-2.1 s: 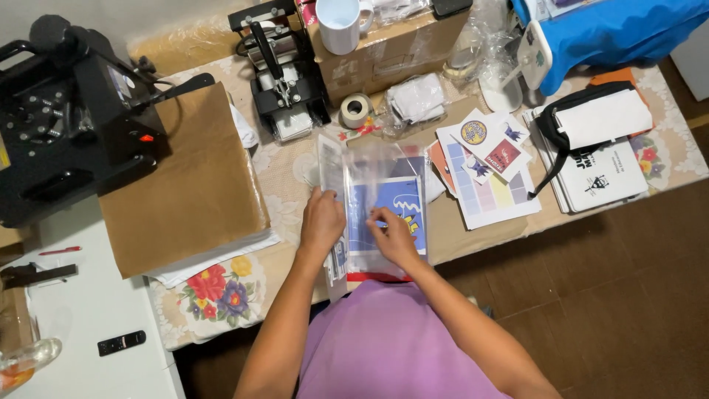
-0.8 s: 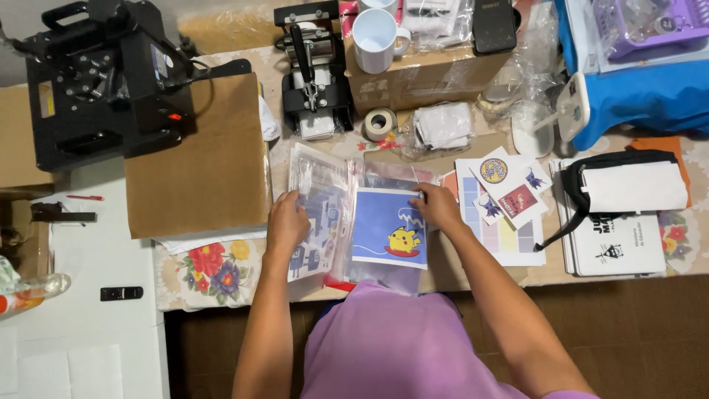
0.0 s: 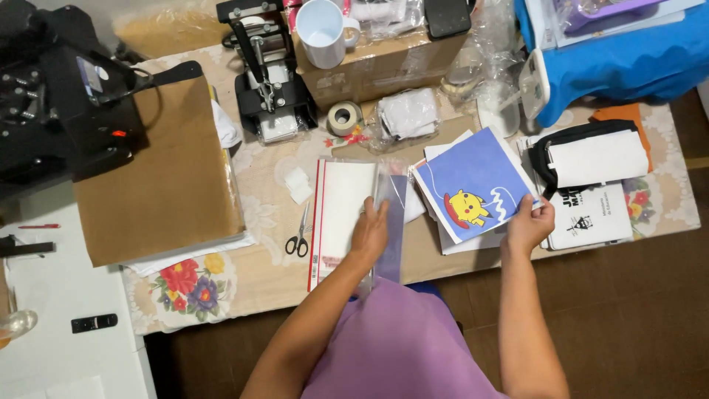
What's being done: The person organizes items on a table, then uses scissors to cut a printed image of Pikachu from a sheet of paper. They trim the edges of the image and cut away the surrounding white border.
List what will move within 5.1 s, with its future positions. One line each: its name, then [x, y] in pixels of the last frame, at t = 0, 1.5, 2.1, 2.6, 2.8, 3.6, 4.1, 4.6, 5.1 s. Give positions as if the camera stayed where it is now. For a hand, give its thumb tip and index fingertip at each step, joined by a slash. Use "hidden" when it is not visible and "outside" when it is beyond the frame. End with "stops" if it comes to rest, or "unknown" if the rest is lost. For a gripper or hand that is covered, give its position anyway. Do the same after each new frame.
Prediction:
red folder with clear plastic sleeves: [357, 225] [363, 225] [358, 225] [356, 224] [362, 224] [341, 227] [348, 229] [337, 231] [345, 229]
left hand: [378, 222]/[384, 204] [339, 207]/[332, 216] [330, 209]/[325, 211] [319, 218]/[312, 191] [361, 218]/[365, 209] [286, 209]/[290, 208] [323, 211]/[311, 208] [279, 207]/[267, 195] [314, 211]/[321, 204]
right hand: [530, 196]/[539, 196] [402, 217]/[412, 201] [399, 212]/[396, 215] [388, 213]/[395, 215] [385, 213]/[395, 218] [397, 219]/[401, 220] [317, 233]/[316, 227] [393, 233]/[411, 220] [370, 235]/[380, 221]

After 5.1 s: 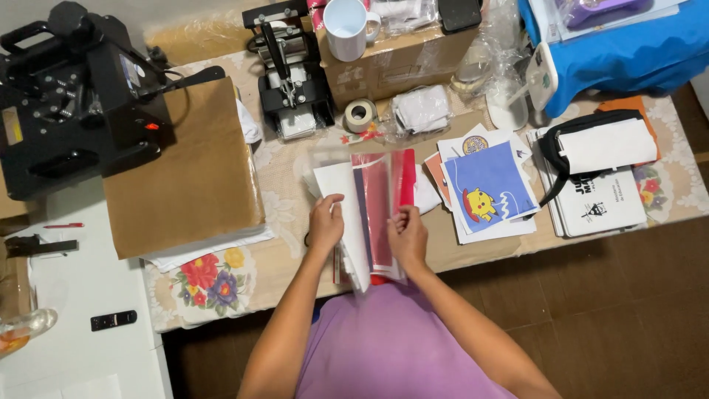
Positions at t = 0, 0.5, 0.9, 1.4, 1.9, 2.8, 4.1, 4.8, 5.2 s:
red folder with clear plastic sleeves: [366, 219] [362, 218] [362, 222] [365, 220] [376, 220] [381, 209] [604, 159] [605, 150] [605, 150]
left hand: [336, 202]/[342, 195] [346, 202]/[334, 205] [336, 203]/[333, 204] [341, 209]/[334, 212] [354, 205]/[343, 173] [342, 198]/[343, 190] [511, 173]/[500, 166] [460, 194]/[452, 188] [471, 177]/[460, 158]
right hand: [390, 225]/[399, 211] [354, 243]/[375, 218] [343, 253]/[369, 220] [383, 240]/[380, 221] [417, 217]/[425, 215] [406, 213]/[414, 213] [639, 169]/[634, 167] [524, 200]/[531, 192] [502, 210]/[520, 220]

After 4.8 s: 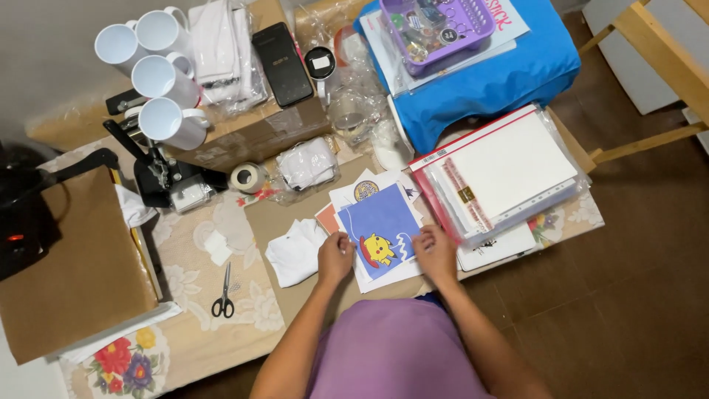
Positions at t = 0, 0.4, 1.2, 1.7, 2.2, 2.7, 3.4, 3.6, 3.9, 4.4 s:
blue Pikachu print sheet: [382, 232] [385, 232] [354, 233] [282, 264] [220, 273] [211, 268] [154, 289] [137, 292] [111, 292] [60, 286]
left hand: [353, 245]/[347, 238] [366, 223]/[355, 204] [325, 236]/[321, 228] [249, 282]/[248, 277] [189, 306]/[185, 292] [191, 312]/[185, 295] [163, 323]/[147, 311] [141, 330]/[126, 315] [115, 336]/[99, 315] [81, 327]/[67, 304]
right hand: [413, 243]/[420, 234] [398, 253]/[424, 257] [382, 259]/[405, 256] [306, 284]/[321, 267] [264, 287]/[266, 261] [251, 246]/[260, 219] [230, 344]/[231, 329] [226, 326]/[220, 313] [227, 316]/[224, 310] [243, 314]/[243, 302]

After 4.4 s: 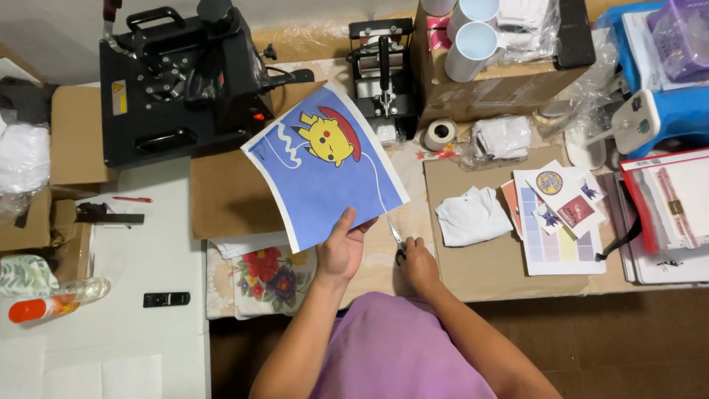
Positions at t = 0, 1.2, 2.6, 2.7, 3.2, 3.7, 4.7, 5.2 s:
blue Pikachu print sheet: [326, 168] [351, 150] [397, 167] [398, 168] [401, 165] [390, 152] [390, 148] [401, 150]
black-handled scissors: [399, 242] [454, 228] [471, 234] [471, 234] [471, 234] [473, 232] [469, 231] [481, 231]
left hand: [351, 210]/[339, 186] [400, 202]/[390, 186] [464, 212]/[462, 216] [466, 212]/[463, 215] [468, 210]/[468, 223] [457, 207]/[452, 197] [458, 214]/[442, 181] [473, 220]/[457, 213]
right hand: [404, 261]/[408, 249] [455, 247]/[438, 222] [481, 266]/[449, 232] [480, 266]/[449, 234] [481, 267]/[450, 233] [477, 266]/[454, 236] [467, 267]/[456, 242] [488, 263]/[466, 243]

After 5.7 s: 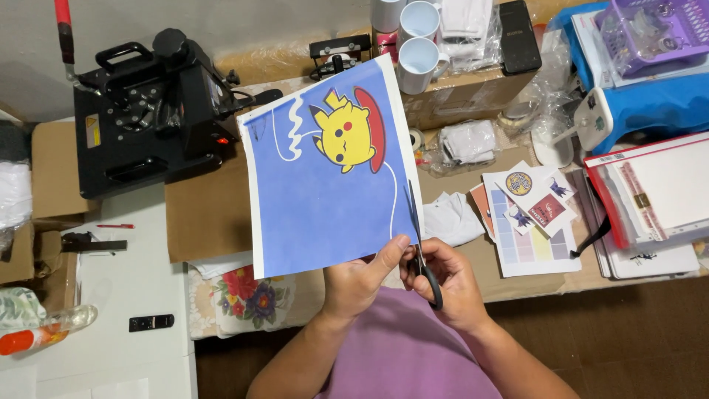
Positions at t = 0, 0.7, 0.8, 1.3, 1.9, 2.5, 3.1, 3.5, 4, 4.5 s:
blue Pikachu print sheet: [330, 174] [327, 177] [328, 176] [328, 177] [326, 174] [327, 174] [330, 178] [330, 179] [331, 177] [325, 188]
black-handled scissors: [419, 246] [424, 248] [424, 248] [424, 248] [421, 245] [420, 245] [421, 246] [422, 247] [431, 249] [433, 254]
left hand: [403, 239]/[385, 224] [413, 246]/[403, 267] [414, 247]/[403, 266] [410, 246]/[398, 253] [406, 244]/[381, 219] [404, 242]/[376, 211] [405, 250]/[388, 232] [405, 251]/[388, 232] [230, 284]/[255, 246] [269, 217]/[271, 189]
right hand: [417, 282]/[407, 261] [424, 284]/[417, 259] [424, 284]/[416, 259] [423, 286]/[419, 256] [419, 285]/[418, 261] [414, 281]/[417, 260] [418, 283]/[416, 262] [417, 286]/[417, 264] [427, 287]/[420, 266] [430, 295]/[422, 271]

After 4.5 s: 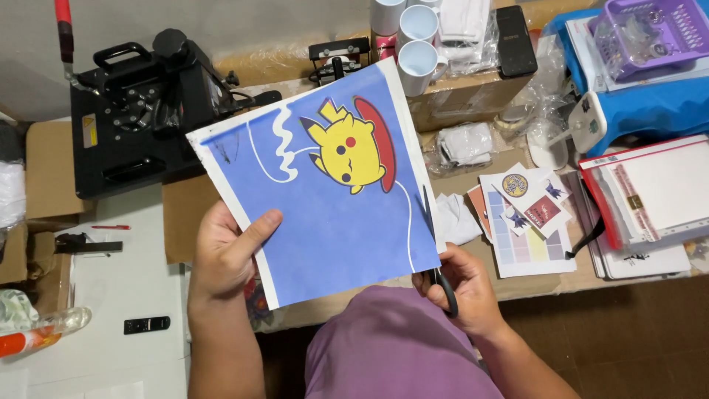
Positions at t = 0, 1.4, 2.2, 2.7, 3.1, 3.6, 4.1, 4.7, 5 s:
blue Pikachu print sheet: [328, 186] [326, 194] [330, 202] [329, 203] [334, 207] [332, 207] [331, 212] [336, 218] [337, 218]
black-handled scissors: [434, 253] [440, 259] [442, 259] [442, 261] [445, 261] [443, 262] [447, 269] [448, 262] [448, 263]
left hand: [272, 215]/[274, 188] [273, 223]/[275, 211] [277, 232]/[271, 238] [278, 232]/[276, 214] [282, 234]/[281, 217] [279, 235]/[278, 228] [277, 235]/[283, 226] [282, 242]/[285, 224] [283, 242]/[284, 233]
right hand: [432, 292]/[423, 269] [440, 301]/[427, 277] [437, 298]/[427, 278] [438, 303]/[428, 280] [441, 302]/[430, 278] [439, 307]/[428, 276] [421, 309]/[429, 283] [428, 305]/[435, 282] [437, 310]/[435, 282]

